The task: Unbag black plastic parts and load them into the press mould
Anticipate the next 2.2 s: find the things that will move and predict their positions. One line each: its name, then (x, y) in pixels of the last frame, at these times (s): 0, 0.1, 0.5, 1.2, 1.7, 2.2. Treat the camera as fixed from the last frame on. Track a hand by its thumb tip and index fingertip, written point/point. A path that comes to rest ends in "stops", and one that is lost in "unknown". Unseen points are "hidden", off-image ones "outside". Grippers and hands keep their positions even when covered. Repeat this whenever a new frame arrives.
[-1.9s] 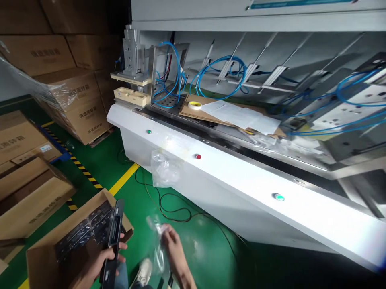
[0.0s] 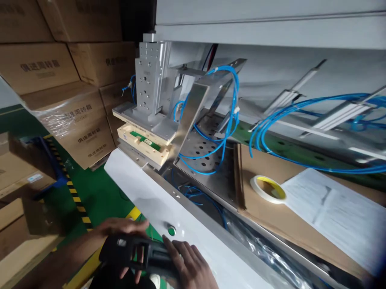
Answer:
black plastic panel: (142, 255) (145, 198) (143, 139) (146, 141) (144, 138) (147, 141)
left hand: (142, 207)/(138, 239) (124, 173)/(129, 205) (116, 139)/(123, 139) (134, 135)/(135, 127) stops
right hand: (163, 270)/(164, 230) (153, 218)/(163, 190) (147, 147)/(156, 139) (155, 149)/(159, 147) (154, 145)/(160, 145) (150, 150)/(160, 144)

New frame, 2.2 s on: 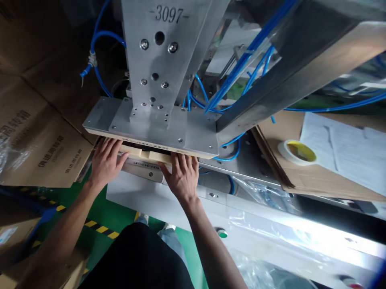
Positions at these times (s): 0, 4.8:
left hand: (127, 153)/(125, 138) outside
right hand: (161, 161)/(171, 147) outside

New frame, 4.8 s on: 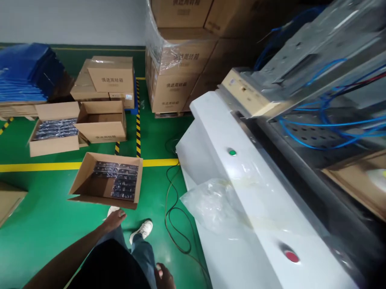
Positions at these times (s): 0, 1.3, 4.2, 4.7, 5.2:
black plastic panel in clear bag: hidden (109, 170) (72, 226) (82, 236) (89, 253)
left hand: (127, 212)/(124, 214) (107, 177)/(104, 170) (63, 232)/(82, 223) (80, 238)/(87, 239) (91, 250)/(96, 247)
right hand: (155, 260)/(154, 263) (127, 220)/(128, 220) (97, 261)/(98, 259) (87, 254)/(86, 254) (93, 251)/(99, 243)

